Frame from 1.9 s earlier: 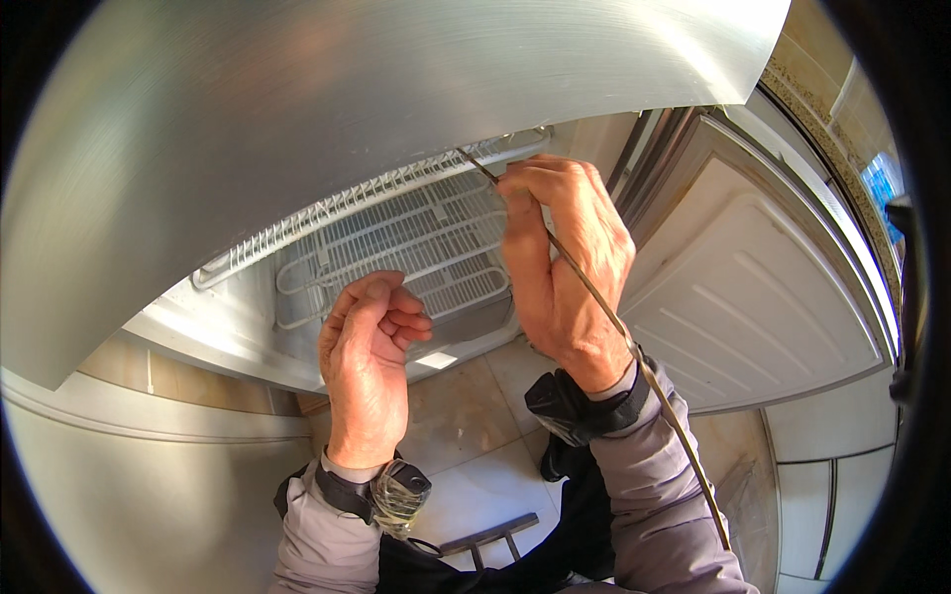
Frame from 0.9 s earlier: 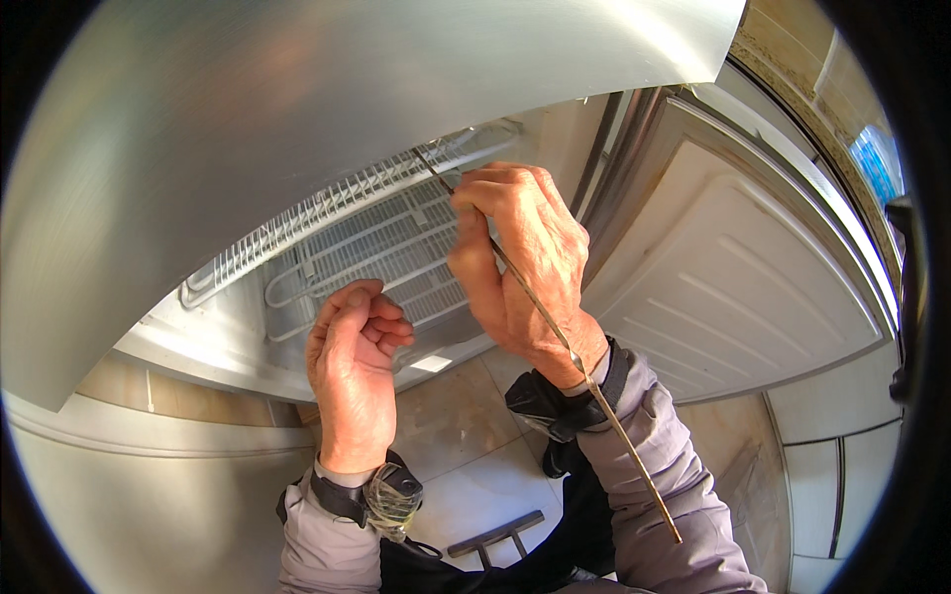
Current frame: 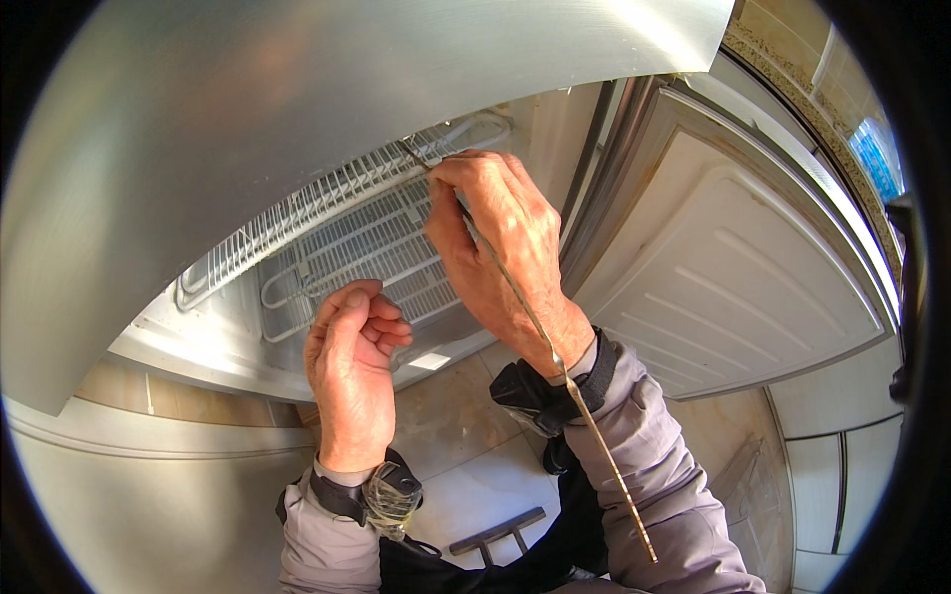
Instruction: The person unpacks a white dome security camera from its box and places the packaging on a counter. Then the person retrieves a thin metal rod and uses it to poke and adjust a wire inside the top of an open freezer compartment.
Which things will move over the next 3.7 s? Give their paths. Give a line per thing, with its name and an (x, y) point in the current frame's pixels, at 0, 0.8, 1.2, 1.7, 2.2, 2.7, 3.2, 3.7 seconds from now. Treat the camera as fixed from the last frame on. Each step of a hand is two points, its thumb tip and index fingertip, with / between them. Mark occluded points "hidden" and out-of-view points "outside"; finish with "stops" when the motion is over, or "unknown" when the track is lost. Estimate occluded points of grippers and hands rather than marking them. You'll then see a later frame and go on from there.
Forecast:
thin metal rod: (536, 324) (547, 318) (528, 316) (556, 288) (494, 313) (514, 303) (491, 329) (539, 304)
right hand: (452, 203)/(446, 181) (453, 195)/(452, 180) (432, 190)/(427, 177) (425, 171)/(434, 161) (427, 184)/(419, 171) (425, 185)/(422, 168) (422, 187)/(415, 170) (422, 178)/(418, 162)

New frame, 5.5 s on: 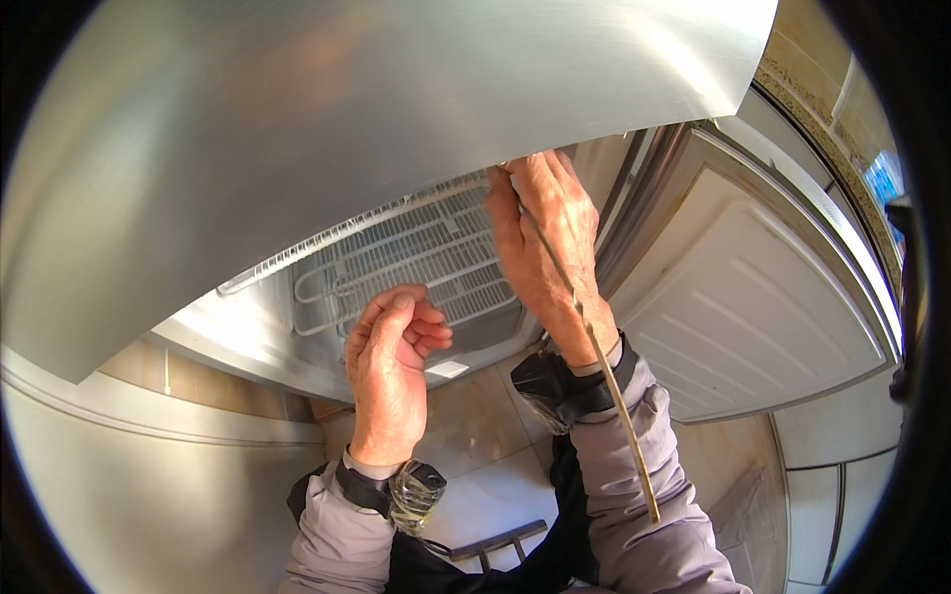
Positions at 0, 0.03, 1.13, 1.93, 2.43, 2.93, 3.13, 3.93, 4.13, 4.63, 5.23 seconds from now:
thin metal rod: (575, 301) (565, 305) (562, 306) (630, 187) (609, 170) (609, 178) (578, 225) (571, 215) (582, 213) (587, 224) (503, 335)
left hand: (399, 298)/(421, 291) (398, 297)/(420, 291) (399, 266)/(444, 206) (465, 246)/(480, 204) (435, 257)/(457, 223) (422, 264)/(446, 233) (424, 262)/(447, 237) (410, 267)/(437, 249) (405, 272)/(433, 255) (415, 278)/(438, 259) (421, 277)/(458, 257)
right hand: (495, 191)/(503, 173) (494, 194)/(502, 175) (459, 242)/(467, 234) (608, 176)/(601, 157) (549, 147)/(547, 129) (524, 146)/(530, 130) (503, 178)/(507, 165) (487, 172)/(489, 160) (499, 170)/(498, 157) (508, 171)/(510, 160) (519, 358)/(522, 352)

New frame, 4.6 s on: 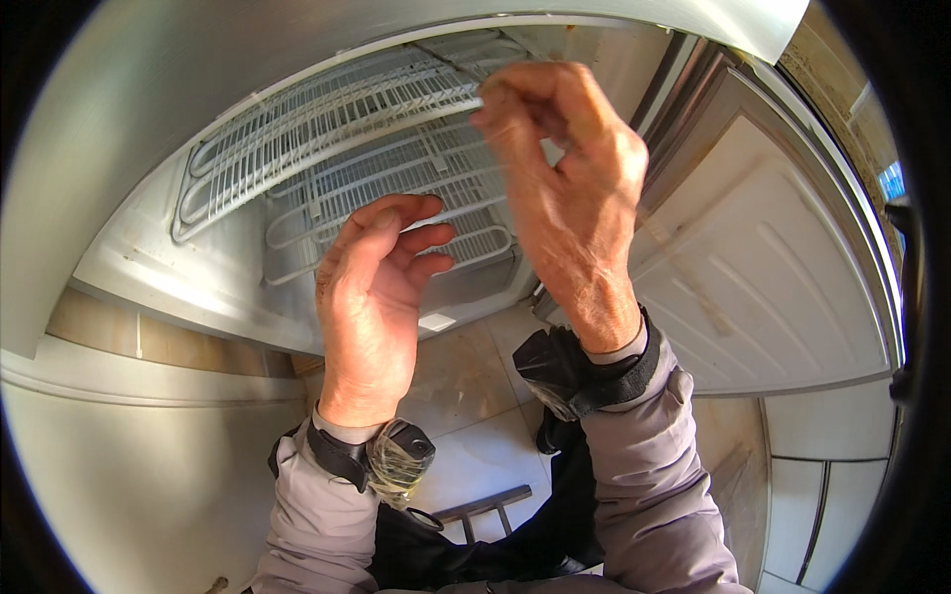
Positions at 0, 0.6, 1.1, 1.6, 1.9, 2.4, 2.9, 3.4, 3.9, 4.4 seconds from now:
thin metal rod: (594, 163) (485, 294) (475, 275) (471, 231) (444, 181) (441, 169) (450, 138) hidden hidden hidden
left hand: (380, 221)/(410, 200) (387, 220)/(434, 199) (447, 224)/(471, 218) (395, 255)/(408, 236) (376, 288)/(388, 275) (369, 291)/(382, 279) stops
right hand: (498, 94)/(501, 79) (504, 322)/(507, 316) (513, 295)/(490, 295) (450, 205)/(435, 197) (432, 152)/(418, 158) (434, 164)/(424, 156) (429, 121)/(419, 126) (428, 141)/(417, 144) stops

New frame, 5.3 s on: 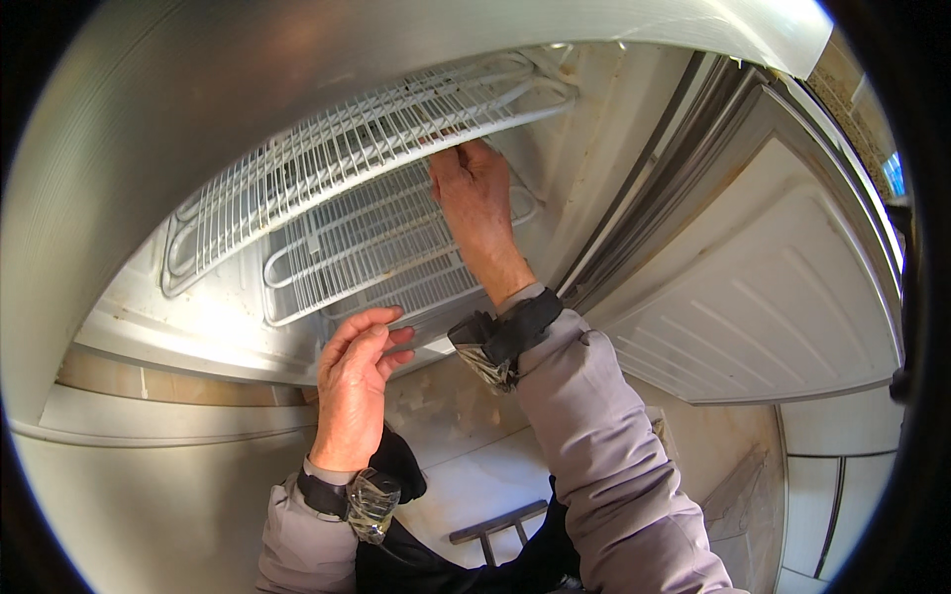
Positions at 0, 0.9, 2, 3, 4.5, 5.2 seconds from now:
thin metal rod: hidden hidden hidden (432, 248) (446, 242) (467, 232)
left hand: (378, 328)/(391, 314) (375, 328)/(389, 313) (376, 322)/(390, 306) (379, 320)/(395, 307) (320, 259)/(336, 223) (291, 218)/(315, 184)
right hand: (433, 136)/(428, 156) (432, 118)/(419, 142) (426, 130)/(418, 152) (415, 121)/(405, 140) (423, 117)/(415, 136) (434, 116)/(425, 136)

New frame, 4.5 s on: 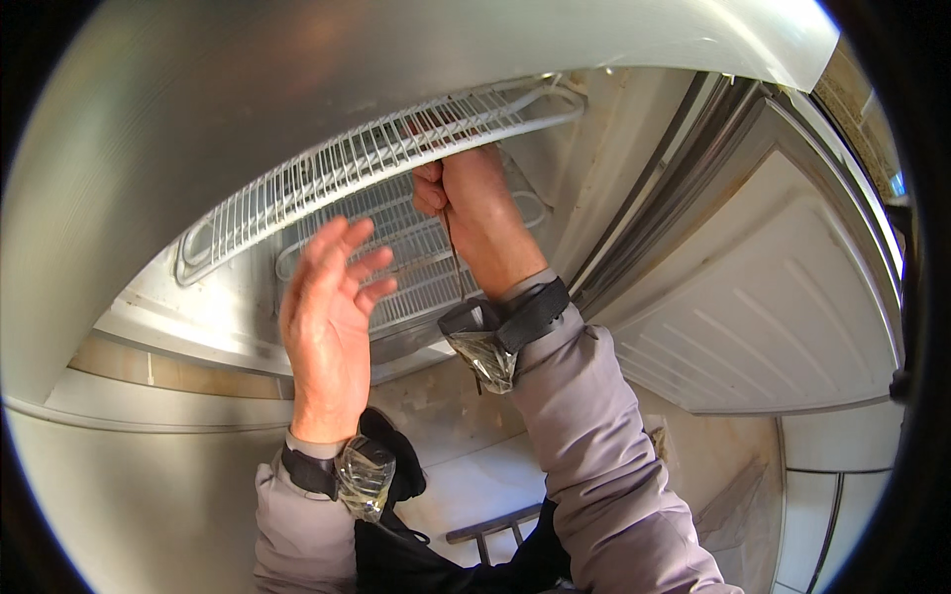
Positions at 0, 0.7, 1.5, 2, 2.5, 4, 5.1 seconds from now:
thin metal rod: (450, 245) (471, 236) hidden hidden hidden hidden hidden
left hand: (327, 257)/(344, 223) (300, 217)/(324, 186) (295, 217)/(323, 193) (295, 217)/(324, 193) (299, 218)/(323, 186) (301, 225)/(335, 190) unknown
right hand: (430, 122)/(422, 141) (442, 122)/(432, 141) (437, 148)/(433, 131) (435, 148)/(427, 137) (427, 149)/(422, 135) (436, 148)/(429, 137) (435, 147)/(431, 136)

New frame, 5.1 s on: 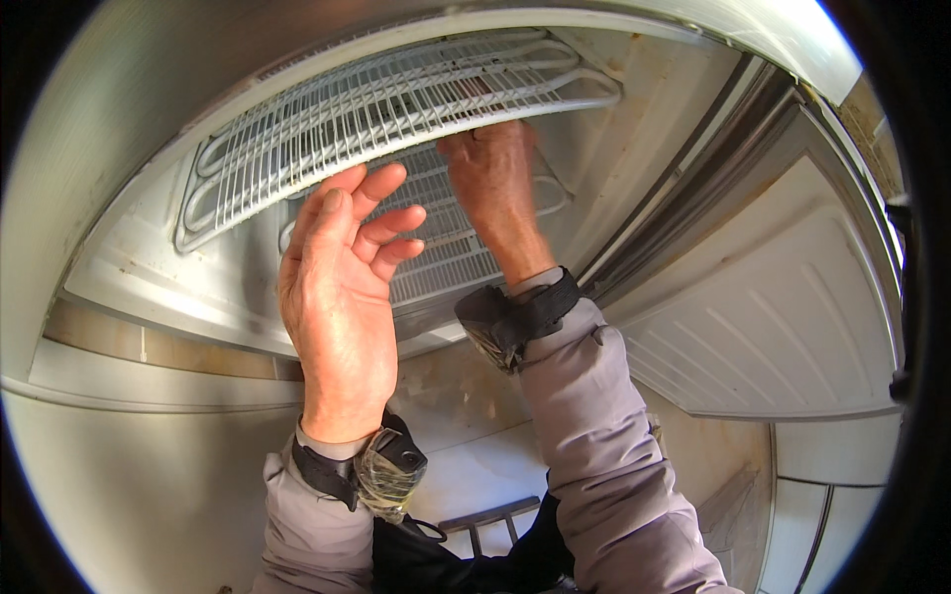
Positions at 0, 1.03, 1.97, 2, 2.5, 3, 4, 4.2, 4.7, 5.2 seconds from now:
right hand: (455, 124)/(452, 112) (480, 122)/(467, 131) (477, 163)/(477, 149) (477, 157)/(476, 144) (468, 141)/(469, 130) (478, 134)/(471, 135) (461, 131)/(453, 134) (466, 127)/(453, 128) (466, 124)/(452, 134) (480, 149)/(465, 159)

